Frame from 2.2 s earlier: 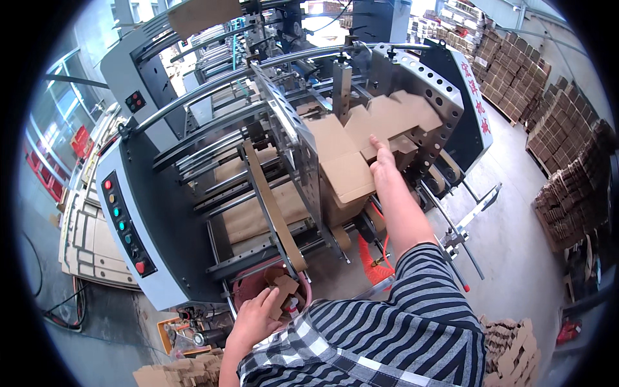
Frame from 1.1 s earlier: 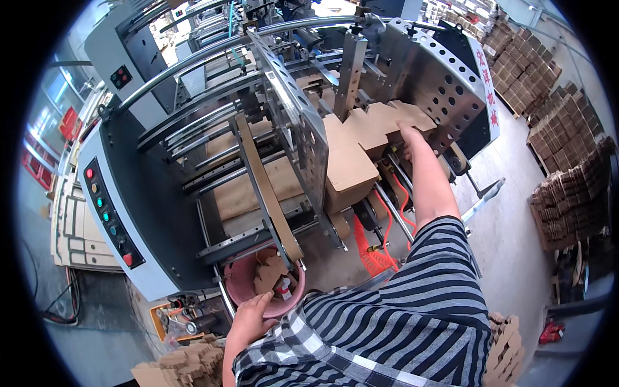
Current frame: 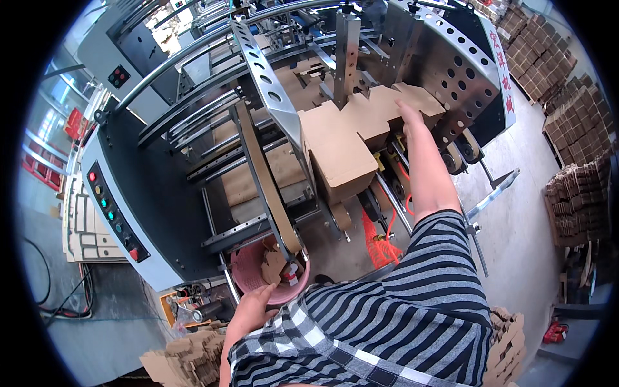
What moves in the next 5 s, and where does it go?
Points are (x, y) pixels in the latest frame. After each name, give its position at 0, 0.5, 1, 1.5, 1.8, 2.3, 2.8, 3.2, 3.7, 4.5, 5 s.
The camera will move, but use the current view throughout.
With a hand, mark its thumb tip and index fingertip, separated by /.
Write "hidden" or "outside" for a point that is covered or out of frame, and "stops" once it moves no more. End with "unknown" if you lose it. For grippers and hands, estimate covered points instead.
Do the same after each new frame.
left hand: (276, 312)/(273, 285) (279, 311)/(276, 284) (282, 323)/(271, 298) (282, 354)/(261, 340) outside outside outside outside (495, 383)/(496, 368) (491, 384)/(489, 370) outside/(491, 374)
right hand: (393, 99)/(400, 105) (390, 102)/(396, 107) (384, 101)/(406, 104) (173, 183)/(153, 169) outside outside outside outside outside outside outside

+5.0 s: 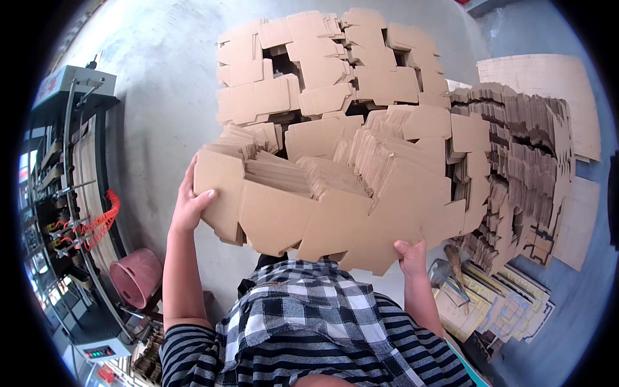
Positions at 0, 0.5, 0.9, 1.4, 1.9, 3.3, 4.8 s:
stack of brown die-cut cardboard blanks: (314, 211) (315, 190) (313, 194) (313, 209) (317, 197) (213, 385) outside
left hand: (215, 193)/(204, 155) (213, 176)/(210, 154) (210, 193)/(209, 155) (200, 231)/(191, 175) (203, 213)/(199, 166) (166, 350)/(143, 294) outside
right hand: (396, 243)/(399, 223) (400, 233)/(398, 217) (398, 259)/(397, 232) (394, 282)/(398, 251) (403, 271)/(409, 238) (409, 291)/(408, 248) (117, 372)/(119, 367)

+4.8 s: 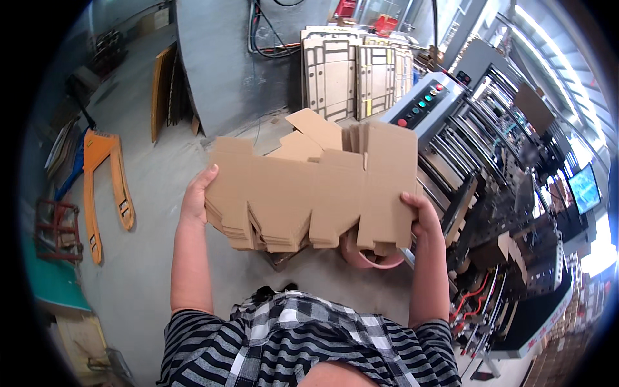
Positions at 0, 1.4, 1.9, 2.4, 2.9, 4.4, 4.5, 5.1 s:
stack of brown die-cut cardboard blanks: (314, 193) (297, 149) (318, 136) (414, 155) (437, 155) (427, 160) (429, 163) (426, 202)
left hand: (213, 167)/(227, 165) (222, 177)/(213, 171) (229, 160)/(202, 157) (424, 146)/(407, 131) (443, 148)/(433, 137) (428, 160)/(415, 147) (430, 164)/(418, 151) (439, 198)/(433, 187)
right hand: (403, 194)/(395, 189) (351, 119)/(354, 121) (373, 111)/(365, 110) (465, 164)/(460, 154) (481, 173)/(477, 164) (465, 165)/(466, 157) (465, 168)/(467, 161) (459, 196)/(459, 193)

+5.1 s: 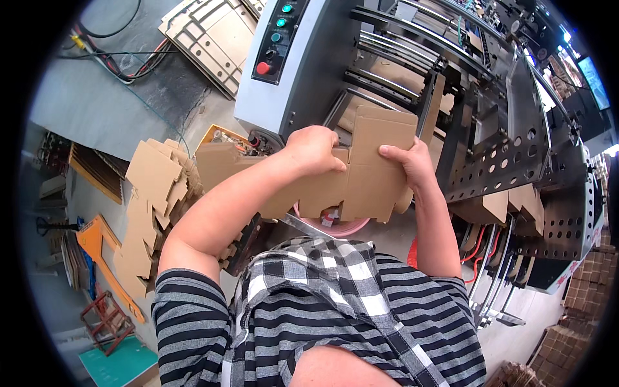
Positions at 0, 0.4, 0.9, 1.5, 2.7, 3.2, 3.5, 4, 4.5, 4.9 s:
stack of brown die-cut cardboard blanks: (319, 186) (316, 211) (314, 212) (314, 217) (316, 226) (314, 225) (310, 222) (313, 218) (307, 221) (326, 189)
left hand: (341, 170)/(331, 150) (341, 189)/(331, 176) (338, 188)/(333, 188) (337, 192)/(340, 189) (337, 199)/(332, 201) (335, 200)/(333, 200) (332, 198)/(330, 195) (322, 205)/(316, 186) (316, 209)/(298, 197) (336, 195)/(335, 162)
right hand: (382, 149)/(389, 135) (372, 168)/(375, 163) (369, 176)/(380, 168) (365, 180)/(373, 176) (343, 192)/(340, 192) (331, 174)/(332, 173) (329, 176)/(330, 176) (345, 191)/(343, 184) (327, 200)/(333, 184) (345, 183)/(351, 162)

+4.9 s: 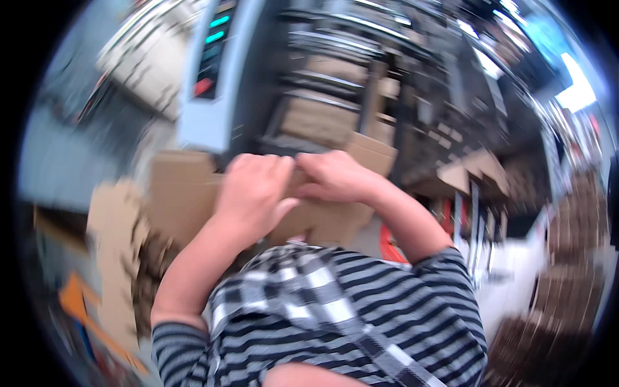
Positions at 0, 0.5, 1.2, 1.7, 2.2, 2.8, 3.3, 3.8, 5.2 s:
stack of brown die-cut cardboard blanks: (285, 201) (527, 178) (489, 160) (476, 162) (478, 161) (477, 161) (485, 159) (471, 163) (470, 164)
left hand: (297, 206)/(290, 174) (350, 235)/(368, 214) (309, 221)/(339, 193) (306, 221)/(332, 192) (303, 221)/(325, 192) (306, 225)/(327, 195) (301, 228)/(321, 198) (301, 228)/(319, 201) (281, 230)/(293, 201)
right hand: (302, 191)/(305, 169) (544, 210)/(540, 193) (497, 171)/(489, 175) (471, 161)/(469, 162) (478, 165)/(476, 165) (481, 167)/(478, 165) (494, 166)/(491, 165) (479, 171)/(472, 179) (480, 184)/(472, 189)

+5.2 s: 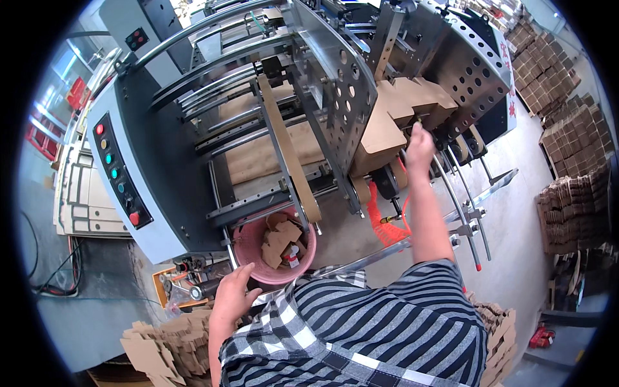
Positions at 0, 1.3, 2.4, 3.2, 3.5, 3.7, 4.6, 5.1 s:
stack of brown die-cut cardboard blanks: (153, 356) (153, 356) (153, 356) (153, 356) (153, 356) (153, 356) (180, 372) (180, 375)
left hand: (259, 293)/(252, 265) (240, 333)/(227, 310) (257, 307)/(249, 283) (247, 304)/(235, 279) (240, 314)/(224, 297) (210, 358)/(193, 352) outside outside
right hand: (415, 122)/(412, 130) (399, 120)/(399, 123) (419, 93)/(421, 97) (441, 68)/(448, 77) (325, 53)/(290, 28) (159, 268)/(144, 260) (136, 318)/(142, 304) (136, 321)/(141, 307)

